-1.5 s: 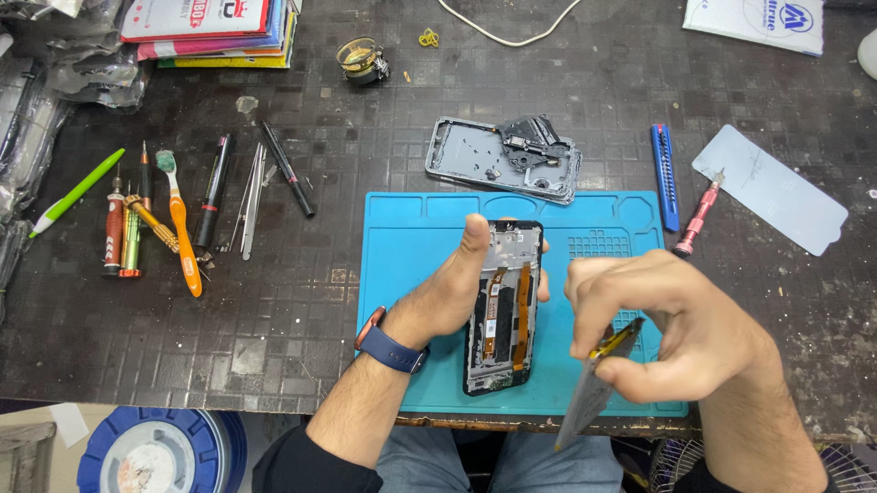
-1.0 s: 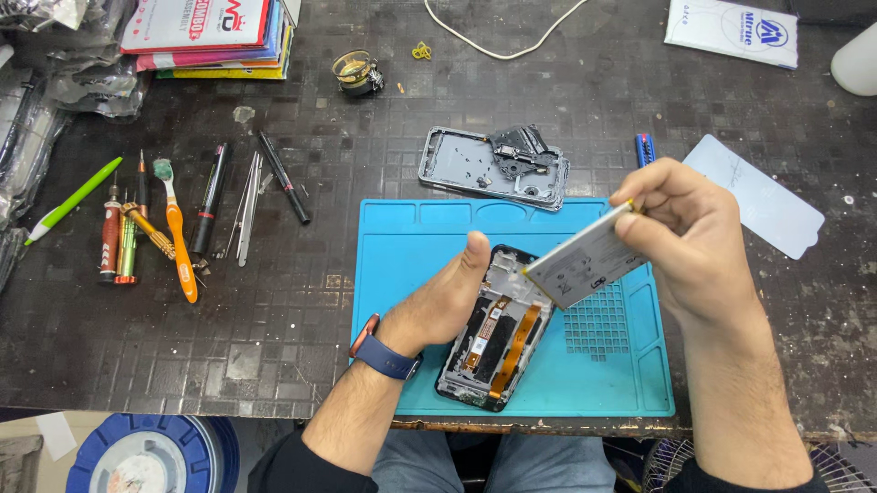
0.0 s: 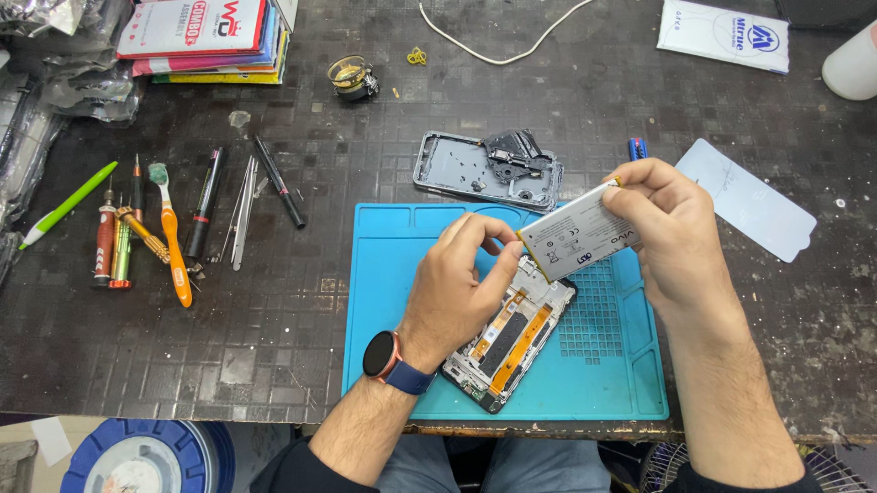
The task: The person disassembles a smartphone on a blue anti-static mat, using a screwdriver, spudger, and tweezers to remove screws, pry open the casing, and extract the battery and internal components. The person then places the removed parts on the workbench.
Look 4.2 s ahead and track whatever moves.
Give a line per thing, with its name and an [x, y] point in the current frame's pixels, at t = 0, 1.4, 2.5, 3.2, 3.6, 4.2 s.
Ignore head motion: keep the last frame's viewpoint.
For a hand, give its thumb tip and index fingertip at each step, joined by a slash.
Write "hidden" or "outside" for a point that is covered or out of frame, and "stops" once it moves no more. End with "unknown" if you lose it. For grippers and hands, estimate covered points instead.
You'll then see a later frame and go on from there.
white phone battery: [581, 233] [534, 183] [519, 157] stops
left hand: [519, 249]/[511, 245] [458, 214]/[453, 219] [484, 228]/[482, 242] [462, 230]/[441, 251] [468, 230]/[450, 251] [473, 231]/[452, 252]
right hand: [610, 193]/[606, 190] [568, 182]/[584, 164] [527, 271]/[537, 251] [524, 322]/[535, 313] [539, 318]/[541, 291] [542, 328]/[533, 305]

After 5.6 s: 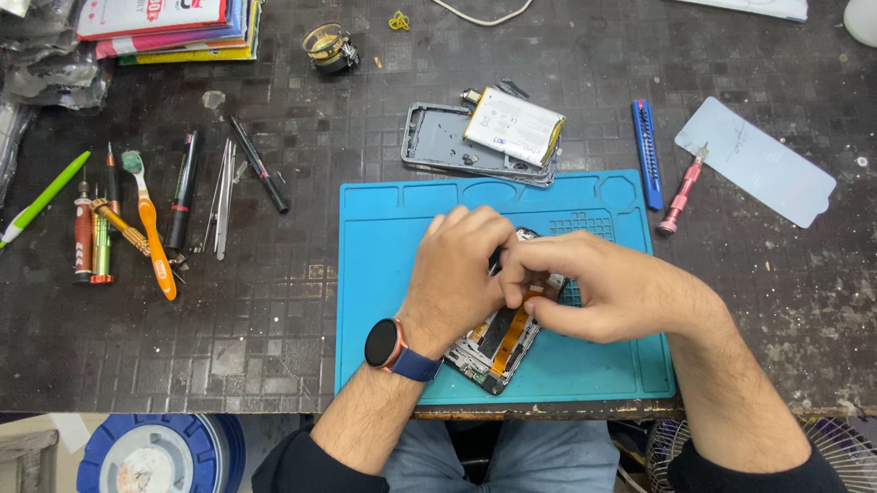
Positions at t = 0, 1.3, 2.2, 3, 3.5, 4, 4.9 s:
orange flex cable with small circuit board: [511, 340] [528, 375] [560, 367] [550, 336] [552, 331] [538, 316] [566, 325]
right hand: [534, 309]/[519, 306] [553, 358]/[495, 375] [583, 354]/[566, 340] [510, 409]/[511, 349] [511, 395]/[512, 366] [520, 374]/[526, 356] [543, 374]/[554, 361]

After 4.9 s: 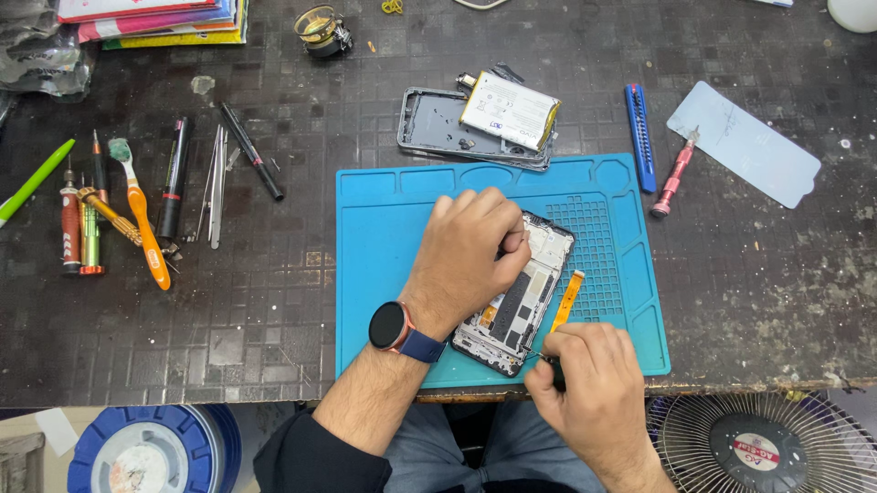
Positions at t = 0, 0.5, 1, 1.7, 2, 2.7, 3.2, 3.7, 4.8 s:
opened smartphone frame: [513, 294] [513, 294] [513, 294] [513, 294] [513, 294] [517, 292] [544, 302] [551, 301] [518, 298]
orange flex cable with small circuit board: [563, 308] [601, 300] [636, 291] [527, 154] [481, 95] stops
pink precision screwdriver: [676, 173] [676, 173] [676, 173] [676, 173] [676, 173] [676, 173] [676, 173] [666, 185] [660, 138]
left hand: [520, 241]/[507, 246] [526, 245]/[518, 242] [522, 241]/[510, 242] [517, 233]/[505, 236] [519, 218]/[497, 225] [524, 228]/[501, 235] [549, 279]/[528, 267] [564, 293]/[539, 271] [435, 309]/[427, 272]
right hand: [540, 358]/[552, 345] [582, 343]/[592, 330] [656, 313]/[667, 308] [490, 126]/[502, 118] [530, 151]/[539, 143] [556, 167]/[560, 161] [666, 153]/[689, 165] [653, 141]/[681, 136] [631, 150]/[640, 132]

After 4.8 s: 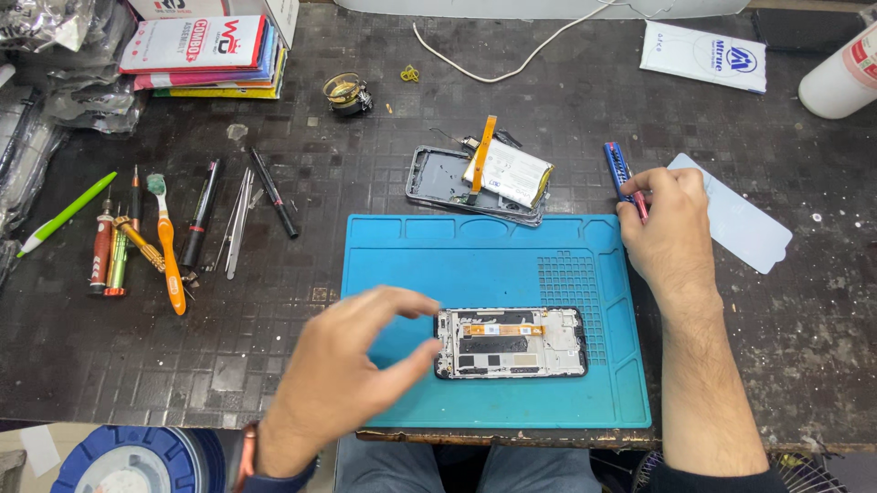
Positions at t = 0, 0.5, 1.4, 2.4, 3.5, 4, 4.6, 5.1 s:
opened smartphone frame: [511, 342] [507, 345] [507, 345] [507, 345] [506, 344] [513, 354] [537, 355] [545, 353]
silver metal tweezers: [238, 226] [238, 226] [256, 209] [378, 256] [631, 269] [679, 220] [632, 240] [543, 369]
left hand: [429, 349]/[424, 312] [254, 218]/[238, 213] [247, 216]/[237, 222] [365, 292]/[351, 283] [514, 388]/[475, 292] [469, 402]/[453, 316] [499, 419]/[480, 316] [502, 417]/[483, 317]
right hand: [622, 208]/[630, 192] [622, 209]/[626, 195] [624, 208]/[629, 194] [551, 233]/[563, 225] [562, 255]/[605, 233] [603, 221]/[638, 199] [564, 248]/[592, 230] [512, 383]/[527, 366]

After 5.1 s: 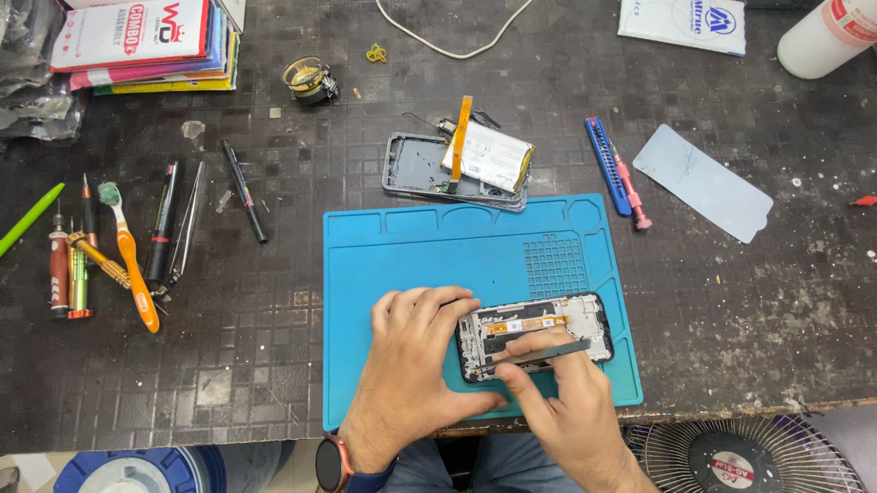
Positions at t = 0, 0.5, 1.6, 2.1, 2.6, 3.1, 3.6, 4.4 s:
opened smartphone frame: [534, 337] [534, 337] [534, 337] [534, 337] [534, 339] [526, 342] [455, 352] [456, 332]
silver metal tweezers: [534, 356] [528, 364] [540, 432] [545, 424] [571, 407] [621, 403] [635, 396] [631, 373]
left hand: [497, 401]/[472, 305] [502, 395]/[472, 306] [490, 386]/[474, 306] [489, 385]/[473, 305] [499, 389]/[471, 309] [532, 392]/[487, 372] [465, 401]/[468, 375] [518, 406]/[492, 347]
right hand: [504, 368]/[518, 350] [498, 373]/[514, 355] [496, 409]/[523, 402] [494, 400]/[527, 397] [524, 394]/[555, 384] [584, 382]/[609, 383] [612, 382]/[625, 376] [591, 357]/[606, 350]

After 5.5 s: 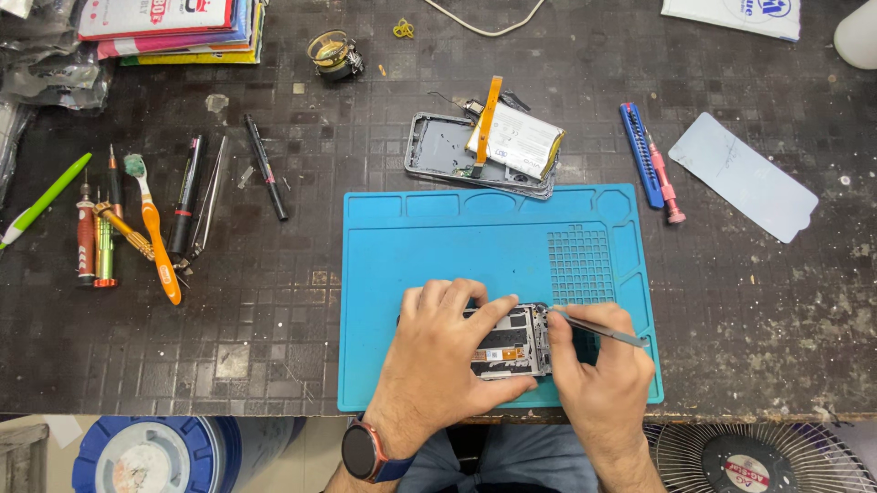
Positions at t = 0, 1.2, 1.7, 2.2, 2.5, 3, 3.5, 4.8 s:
silver metal tweezers: [596, 326] [617, 328] [611, 322] [610, 330] [611, 330] [586, 370] [568, 384] [580, 379]
right hand: [554, 319]/[575, 313] [585, 326]/[586, 311] [572, 319]/[577, 304] [572, 323]/[577, 310] [571, 321]/[577, 310] [551, 341]/[559, 328] [549, 364]/[540, 335] [554, 368]/[555, 358]

